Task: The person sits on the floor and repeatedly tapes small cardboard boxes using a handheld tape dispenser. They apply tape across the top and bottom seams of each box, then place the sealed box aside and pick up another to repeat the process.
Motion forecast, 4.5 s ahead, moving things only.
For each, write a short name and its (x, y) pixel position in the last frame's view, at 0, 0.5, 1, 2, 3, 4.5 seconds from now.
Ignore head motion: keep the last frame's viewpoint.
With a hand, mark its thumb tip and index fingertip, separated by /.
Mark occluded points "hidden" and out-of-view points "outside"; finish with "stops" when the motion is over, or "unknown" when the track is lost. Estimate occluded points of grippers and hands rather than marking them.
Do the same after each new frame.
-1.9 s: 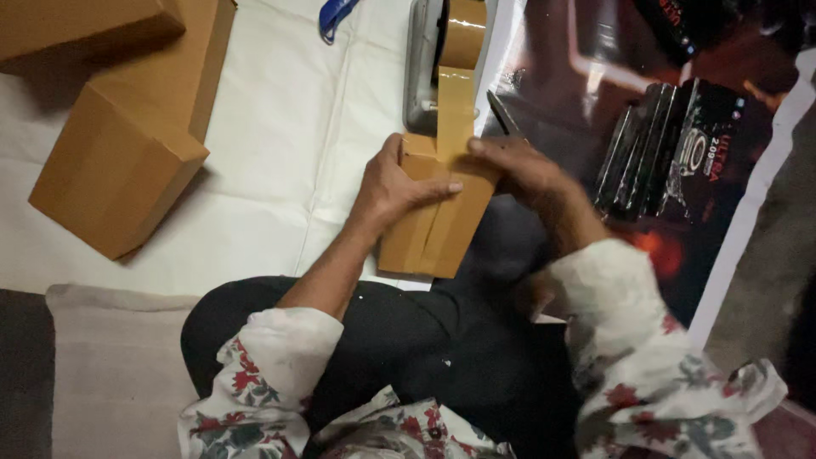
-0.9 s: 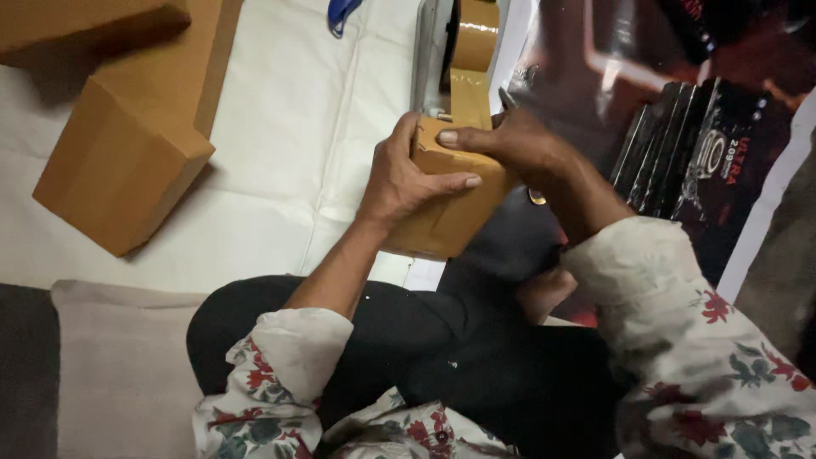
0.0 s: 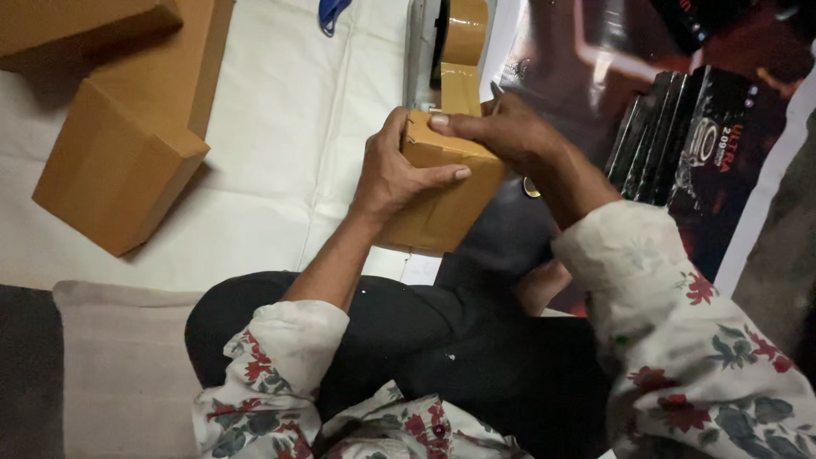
small brown cardboard box: (444, 185) (443, 184) (444, 185) (445, 178) (461, 187) (462, 184)
left hand: (468, 173)/(427, 126) (466, 170)/(430, 122) (469, 167)/(433, 121) (463, 162)/(435, 112) outside/(470, 24) (442, 68)/(462, 65)
right hand: (440, 123)/(453, 132) (476, 123)/(480, 147) (477, 107)/(468, 137) (465, 148)/(484, 118) (472, 200)/(482, 158) (508, 150)/(484, 153)

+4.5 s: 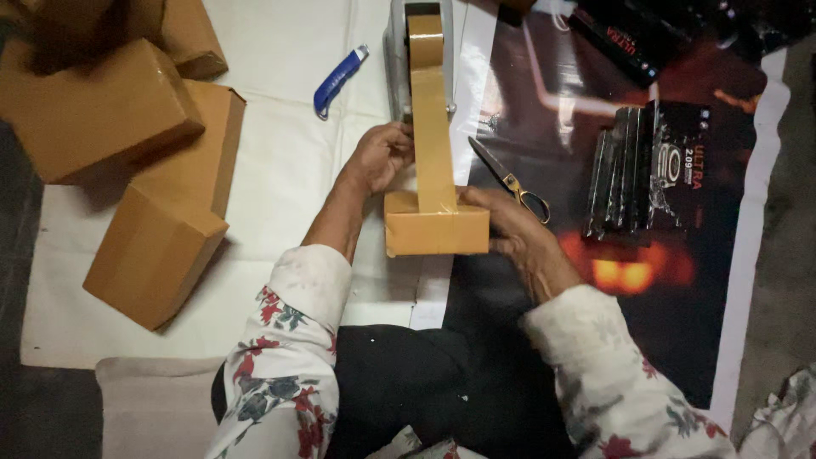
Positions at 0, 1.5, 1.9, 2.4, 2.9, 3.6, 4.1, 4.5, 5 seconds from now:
left hand: (406, 130)/(423, 126) (396, 183)/(400, 178) (397, 179)/(401, 177) (391, 171)/(400, 171) (391, 171)/(401, 170) (389, 169)/(401, 168) (394, 167)/(399, 165) (387, 167)/(389, 165) (392, 166)/(390, 161)
right hand: (470, 190)/(453, 196) (455, 203)/(449, 181) (458, 200)/(451, 183) (459, 191)/(452, 171) (460, 188)/(452, 170) (462, 190)/(455, 169) (462, 190)/(456, 164) (459, 188)/(455, 158) (427, 291)/(477, 204)

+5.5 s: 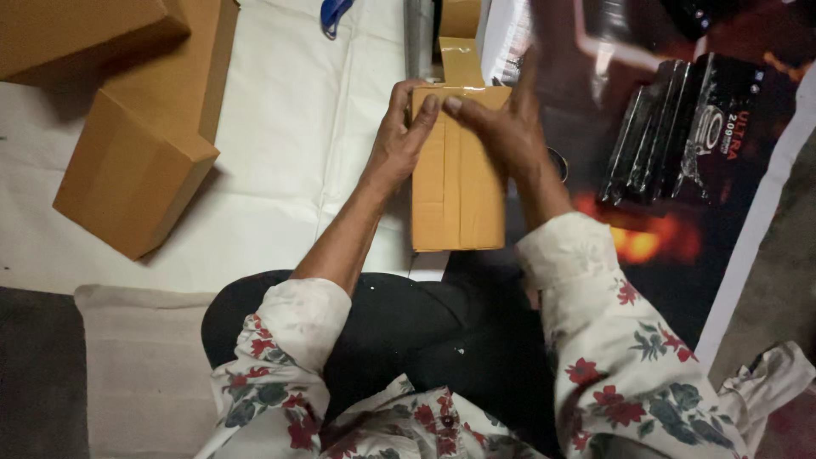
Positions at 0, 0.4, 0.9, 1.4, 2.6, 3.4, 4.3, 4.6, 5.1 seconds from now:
small brown cardboard box: (459, 170) (452, 173) (453, 173) (459, 173) (454, 169) (452, 174) (472, 191) (474, 198) (454, 214)
left hand: (432, 100)/(431, 88) (421, 105)/(421, 97) (424, 101)/(423, 96) (423, 106)/(421, 95) (420, 103)/(419, 92) (419, 104)/(419, 93) (414, 88)/(456, 112) (391, 57)/(459, 108) (427, 71)/(452, 99)
right hand: (445, 103)/(547, 42) (455, 158)/(534, 97) (438, 178)/(534, 116) (480, 116)/(537, 91) (456, 95)/(463, 117) (435, 118)/(457, 108) (466, 145)/(468, 133) (469, 156)/(470, 142) (456, 181)/(463, 162)

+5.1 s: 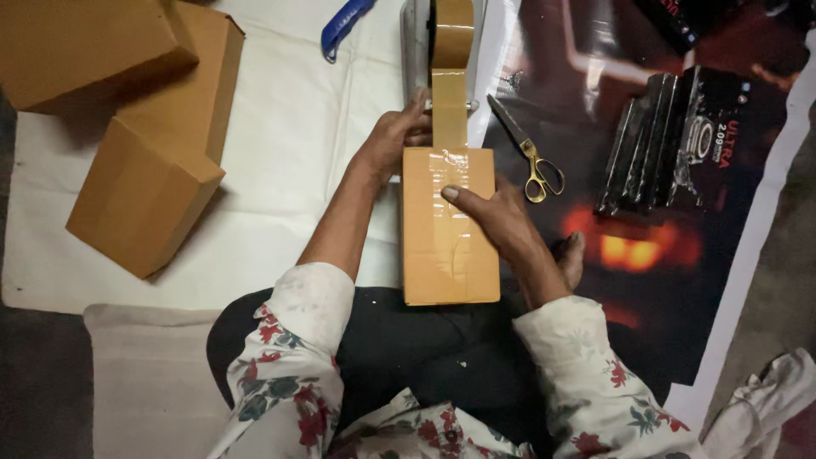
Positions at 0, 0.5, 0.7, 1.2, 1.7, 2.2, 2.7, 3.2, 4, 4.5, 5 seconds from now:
small brown cardboard box: (450, 226) (447, 232) (447, 232) (451, 235) (458, 239) (458, 239) (456, 236) (473, 242) (470, 351) (455, 348) (450, 348)
left hand: (419, 94)/(444, 118) (444, 111)/(446, 132) (445, 115)/(446, 134) (460, 129)/(456, 139) (451, 118)/(454, 140) (459, 123)/(458, 140) (448, 140)/(431, 157) (478, 174)/(472, 172) (483, 344)/(481, 323) (458, 328)/(448, 318) (452, 331)/(438, 257)
right hand: (450, 194)/(457, 176) (446, 197)/(450, 180) (444, 196)/(448, 181) (446, 201)/(449, 191) (453, 206)/(456, 193) (455, 205)/(459, 193) (451, 206)/(453, 201) (470, 249)/(493, 195) (461, 368)/(484, 310) (460, 371)/(493, 320) (459, 368)/(470, 334)

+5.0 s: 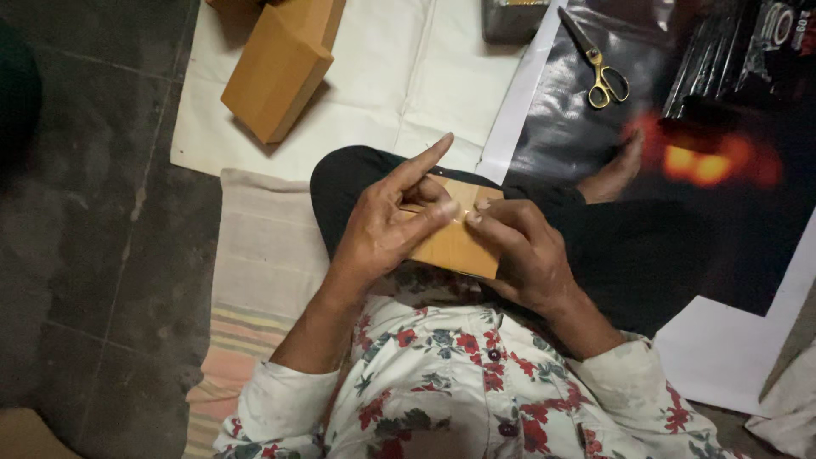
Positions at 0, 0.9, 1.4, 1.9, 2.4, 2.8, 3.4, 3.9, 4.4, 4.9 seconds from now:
small brown cardboard box: (456, 229) (454, 229) (502, 198) (515, 168) (516, 166) (515, 159) (507, 154) (504, 161) (499, 146) (505, 148)
left hand: (454, 207)/(448, 134) (442, 271)/(454, 247) (437, 225)/(445, 210) (439, 162)/(433, 146) (418, 144)/(448, 145) (434, 141)/(437, 164) (418, 120)/(448, 126) (438, 110)/(441, 133) (453, 105)/(440, 114) (463, 102)/(445, 114)
right hand: (473, 262)/(477, 218) (455, 290)/(457, 234) (575, 183)/(544, 169) (571, 178)/(563, 159) (574, 172)/(556, 156) (573, 168)/(560, 150) (567, 161)/(549, 152) (579, 139)/(554, 142) (573, 124)/(612, 121) (576, 102)/(571, 113)

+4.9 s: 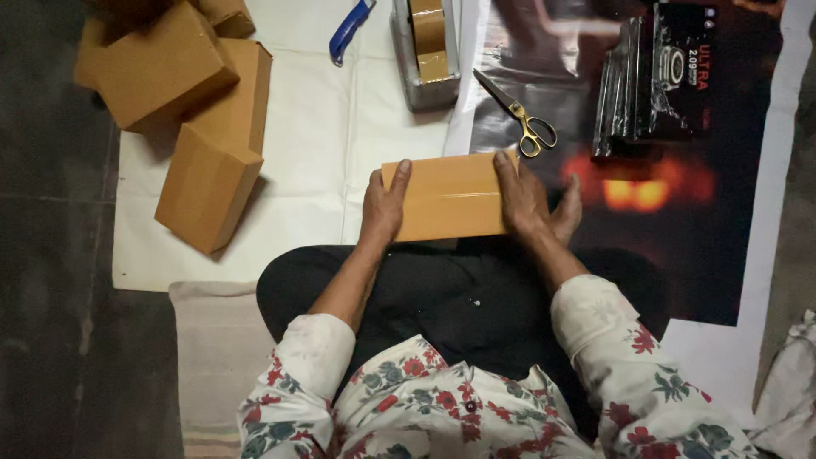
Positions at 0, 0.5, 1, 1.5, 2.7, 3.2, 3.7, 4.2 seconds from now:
small brown cardboard box: (450, 196) (449, 197) (449, 191) (451, 186) (458, 171) (336, 63) outside outside
left hand: (406, 162)/(394, 173) (395, 160)/(397, 161) (397, 158)/(398, 172) (416, 163)/(408, 174) (408, 161)/(412, 168) (327, 115)/(343, 115) (324, 19)/(312, 23) (336, 30)/(325, 20)
right hand: (501, 153)/(502, 160) (512, 152)/(504, 161) (515, 150)/(505, 159) (523, 144)/(508, 152) (505, 142)/(509, 147) (507, 135)/(501, 142) (473, 157)/(479, 155) (467, 156)/(471, 155)

